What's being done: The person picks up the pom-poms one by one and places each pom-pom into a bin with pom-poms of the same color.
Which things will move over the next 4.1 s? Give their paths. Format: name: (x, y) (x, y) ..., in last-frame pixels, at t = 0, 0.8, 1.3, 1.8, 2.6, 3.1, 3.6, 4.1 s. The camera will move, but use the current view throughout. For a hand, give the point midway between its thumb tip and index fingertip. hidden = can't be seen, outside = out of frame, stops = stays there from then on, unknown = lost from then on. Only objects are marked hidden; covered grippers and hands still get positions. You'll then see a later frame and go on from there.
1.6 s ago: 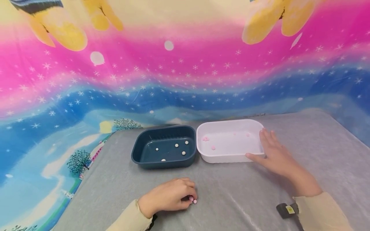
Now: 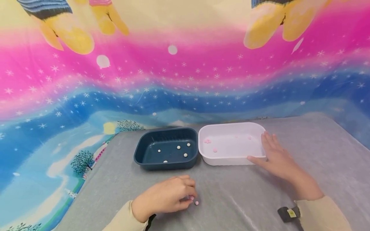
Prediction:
pink pom-pom: (192, 198) (189, 183) (190, 172) (195, 166) (201, 152) (202, 147) (204, 145) hidden
left hand: (195, 203) (193, 186) (193, 174) (198, 168) (204, 156) (206, 150) (209, 147) (208, 146)

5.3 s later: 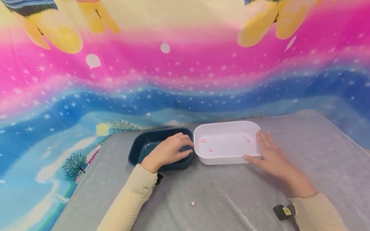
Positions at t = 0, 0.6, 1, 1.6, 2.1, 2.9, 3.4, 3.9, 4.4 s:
left hand: (195, 151) (192, 156) (191, 160) (191, 169) (192, 179) (196, 194) (196, 202) stops

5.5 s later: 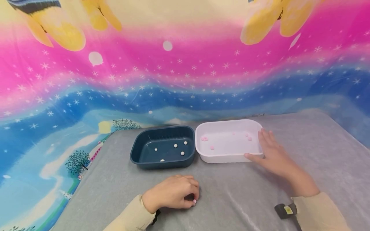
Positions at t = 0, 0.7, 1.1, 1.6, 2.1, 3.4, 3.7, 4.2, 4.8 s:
pink pom-pom: (195, 201) (194, 199) (194, 196) (191, 192) (190, 188) (197, 172) (199, 169) (199, 159) (203, 151)
left hand: (196, 204) (195, 201) (195, 198) (193, 194) (192, 190) (199, 173) (201, 170) (202, 161) (206, 153)

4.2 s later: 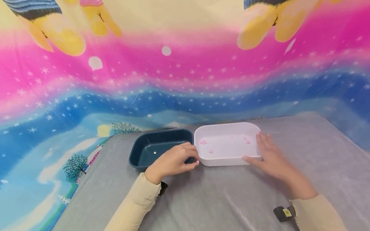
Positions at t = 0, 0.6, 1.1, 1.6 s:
pink pom-pom: (198, 162) (202, 153) (204, 149) hidden
left hand: (200, 164) (205, 156) (206, 150) unknown

